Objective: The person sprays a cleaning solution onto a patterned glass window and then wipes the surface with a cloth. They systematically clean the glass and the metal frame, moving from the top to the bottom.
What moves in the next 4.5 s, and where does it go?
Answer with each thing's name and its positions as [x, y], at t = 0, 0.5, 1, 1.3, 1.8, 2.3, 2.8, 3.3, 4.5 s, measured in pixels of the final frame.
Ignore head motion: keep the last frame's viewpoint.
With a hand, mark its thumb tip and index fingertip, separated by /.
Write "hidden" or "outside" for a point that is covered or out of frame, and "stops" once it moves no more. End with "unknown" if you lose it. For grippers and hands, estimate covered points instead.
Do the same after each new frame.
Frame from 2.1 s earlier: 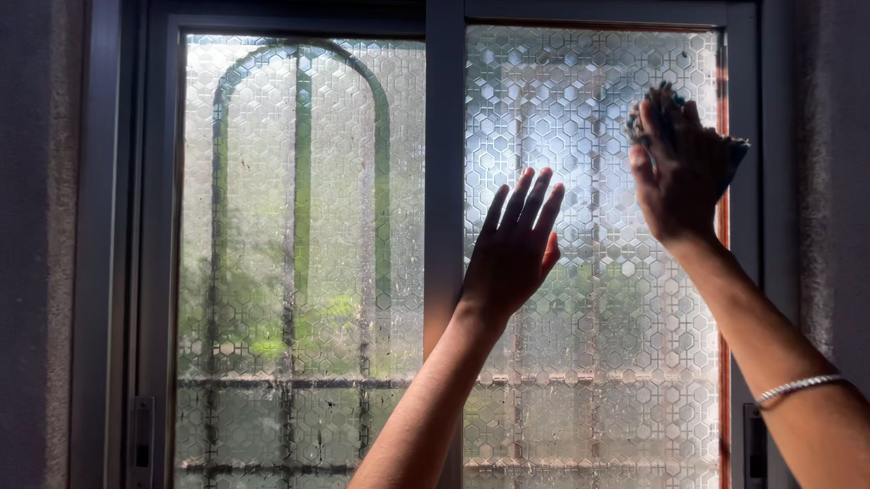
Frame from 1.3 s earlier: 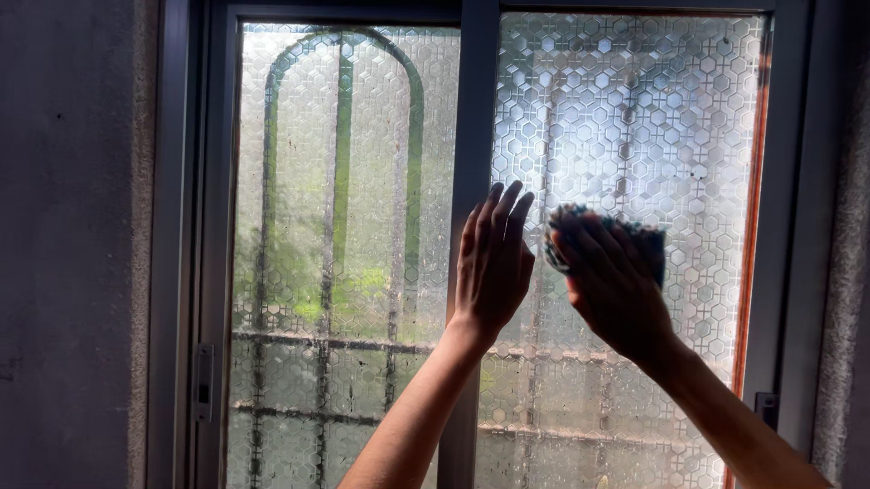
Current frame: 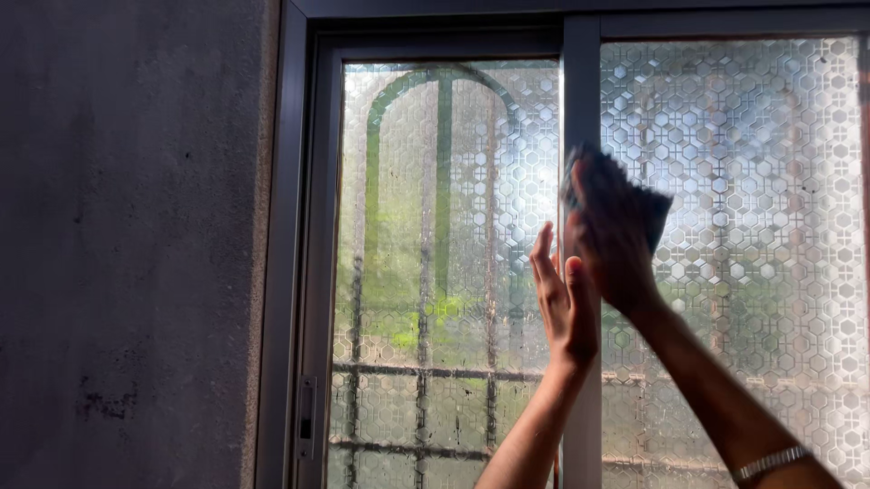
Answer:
blue and white cleaning cloth: [616, 201] [614, 159] [656, 63] [789, 72] outside outside outside outside [817, 260]
left hand: [573, 257]/[542, 221] [594, 188]/[556, 140] [630, 78]/[605, 35] [771, 95]/[733, 51] [842, 157]/[838, 110] [842, 159]/[842, 109] [839, 160]/[839, 110] [848, 203]/[849, 152] [625, 337]/[644, 292]
right hand: [578, 218]/[584, 168] [567, 183]/[565, 133] [616, 91]/[620, 32] [747, 96]/[750, 44] [864, 171]/outside [866, 56]/outside [862, 51]/outside outside [768, 268]/[780, 223]

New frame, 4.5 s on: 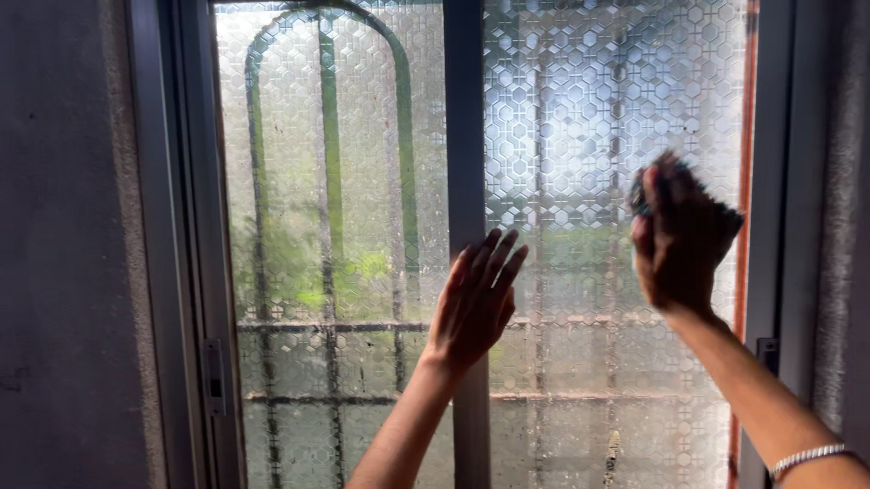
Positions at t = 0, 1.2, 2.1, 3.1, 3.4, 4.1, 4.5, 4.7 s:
blue and white cleaning cloth: [682, 204] [620, 236] [481, 199] [517, 328] [575, 348] [604, 355] [733, 239] [746, 308]
left hand: [510, 285]/[522, 241] [480, 283]/[430, 242] [481, 332]/[437, 276] [485, 370]/[466, 317] [494, 361]/[481, 315] [489, 377]/[494, 331] [654, 366]/[668, 313] [670, 361]/[676, 310]
right hand: [641, 213]/[653, 167] [586, 229]/[607, 187] [434, 223]/[438, 218] [473, 330]/[483, 288] [544, 334]/[568, 290] [566, 352]/[586, 308] [699, 245]/[714, 198] [713, 319]/[732, 274]

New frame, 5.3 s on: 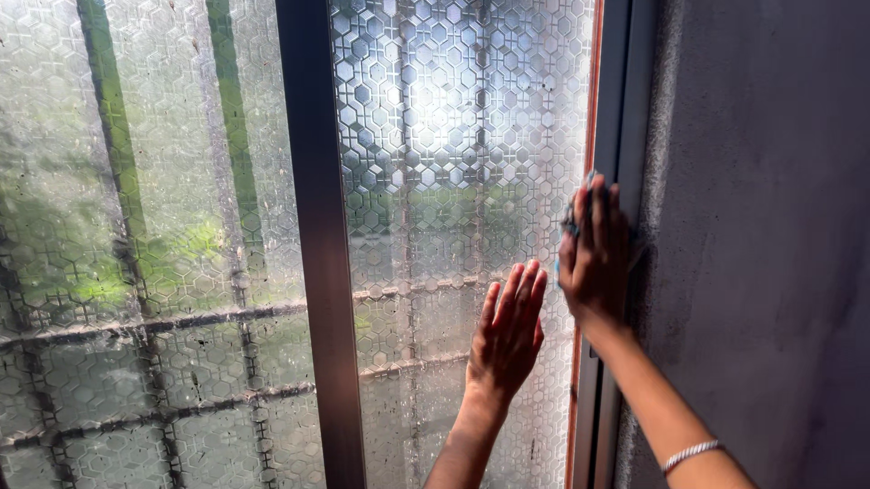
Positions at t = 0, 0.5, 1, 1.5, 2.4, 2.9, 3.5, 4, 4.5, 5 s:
blue and white cleaning cloth: [593, 228] [604, 197] [592, 339] [492, 377] [437, 314] [329, 416] [332, 421] [420, 440] [472, 387] [511, 337]
left hand: [535, 314]/[541, 270] [560, 341]/[566, 295] [549, 347]/[550, 305] [424, 395]/[424, 352] [354, 422]/[298, 381] outside/[282, 453] outside/[282, 457] outside outside/[386, 450] [470, 464]/[462, 410]
right hand: [570, 233]/[586, 189] [575, 196]/[591, 153] [561, 340]/[570, 304] [459, 400]/[457, 357] [419, 301]/[435, 251] [292, 428]/[296, 380] [303, 429]/[308, 385] [406, 440]/[400, 401] [445, 394]/[452, 346] [482, 348]/[475, 312]

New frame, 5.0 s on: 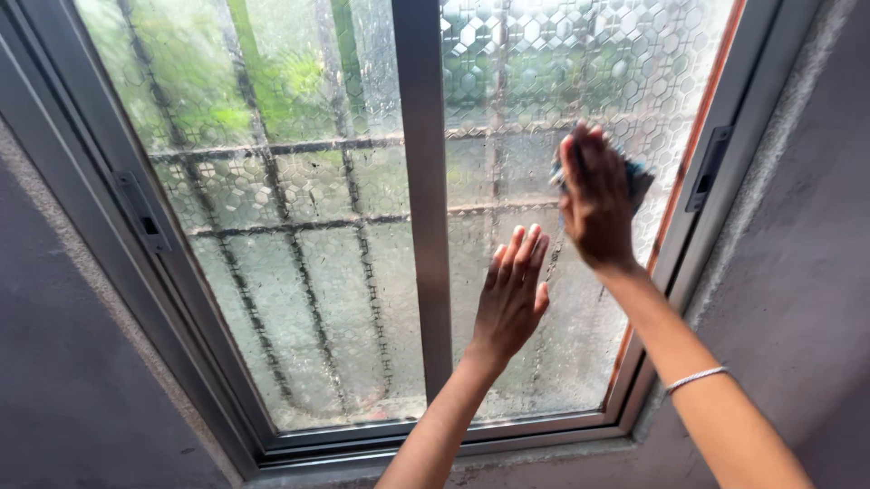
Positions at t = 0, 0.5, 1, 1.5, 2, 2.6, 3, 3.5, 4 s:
blue and white cleaning cloth: [602, 174] [696, 216] [711, 207] [698, 229] [729, 111] [703, 194] [665, 288] [545, 256] [545, 223]
left hand: [543, 287]/[542, 238] [611, 250]/[636, 206] [611, 251]/[638, 211] [612, 252]/[639, 212] [607, 253]/[637, 213] [610, 252]/[636, 215] [589, 312]/[619, 283] [478, 304]/[493, 269] [449, 325]/[463, 285]
right hand: [568, 186]/[567, 145] [647, 228]/[683, 187] [673, 214]/[711, 177] [665, 235]/[676, 197] [691, 103]/[740, 47] [663, 197]/[692, 152] [632, 292]/[655, 257] [511, 279]/[502, 238] [536, 202]/[571, 164]

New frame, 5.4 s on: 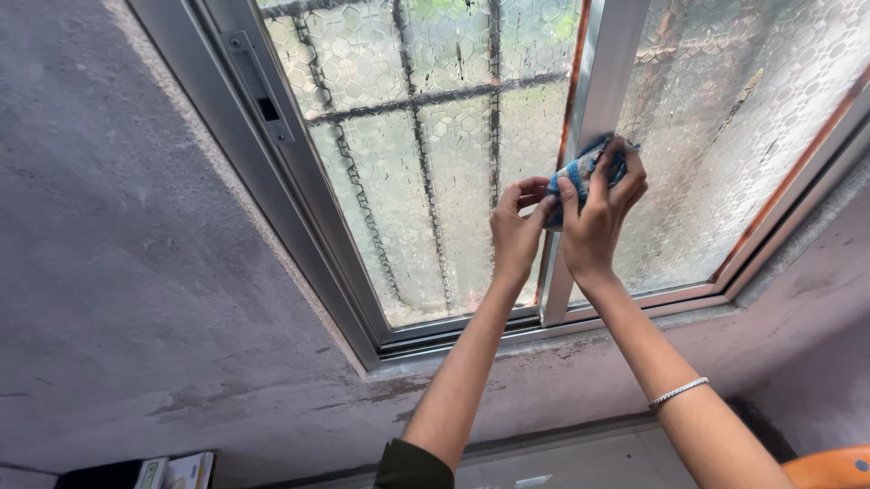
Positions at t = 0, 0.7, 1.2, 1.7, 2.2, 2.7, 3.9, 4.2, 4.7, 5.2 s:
blue and white cleaning cloth: [590, 179] [576, 270] [563, 307] [667, 305] [624, 313] [721, 299] [696, 186] [767, 138] [753, 132] [616, 136]
left hand: [552, 199]/[547, 183] [539, 278]/[533, 272] [546, 356]/[537, 322] [575, 343]/[589, 312] [581, 337]/[591, 306] [584, 336]/[595, 305] [603, 263]/[621, 228] [595, 231]/[601, 163] [596, 234]/[602, 162] [561, 225]/[573, 205]
right hand: [561, 178]/[615, 142] [539, 275]/[580, 261] [543, 324]/[558, 300] [672, 306]/[661, 297] [607, 327]/[603, 310] [713, 304]/[703, 293] [647, 198]/[699, 168] [717, 148]/[793, 118] [702, 156]/[757, 106] [566, 176]/[616, 120]

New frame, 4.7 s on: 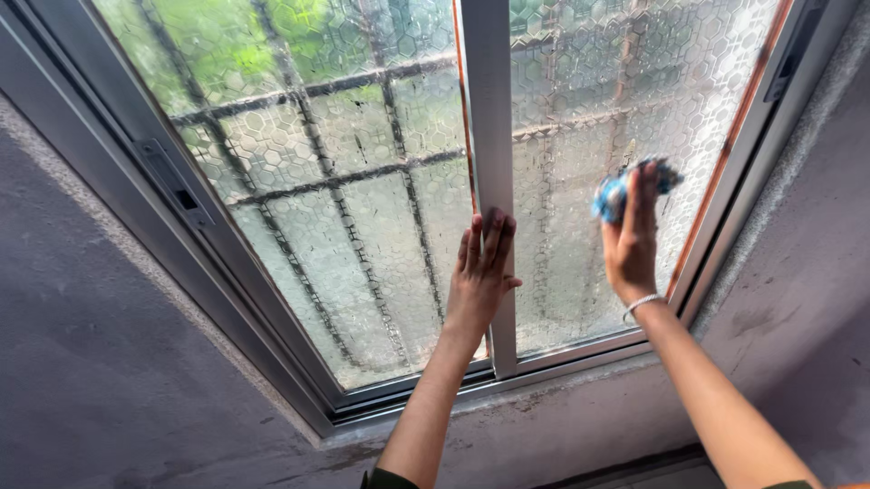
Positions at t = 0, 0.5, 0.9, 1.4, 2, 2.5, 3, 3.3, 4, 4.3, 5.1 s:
blue and white cleaning cloth: [635, 192] [506, 204] [504, 22] [579, 102] [665, 133] [736, 70] [838, 2] [803, 81] [804, 76] [831, 57] [746, 17]
left hand: [522, 287]/[511, 223] [483, 282]/[489, 263] [465, 125]/[453, 67] [497, 179]/[502, 134] [570, 131]/[586, 70] [628, 135]/[642, 70] [712, 88]/[750, 22] [713, 89]/[748, 23] [709, 97]/[748, 34] [706, 100]/[745, 35] [592, 153]/[616, 102]
right hand: [601, 213]/[630, 171] [474, 239]/[498, 191] [461, 91]/outside [567, 142]/[566, 73] [620, 157]/[663, 99] [680, 114]/[700, 52] [754, 48]/outside [739, 108]/[772, 53] [759, 86]/[777, 44] [813, 69]/[831, 23] [684, 43]/outside

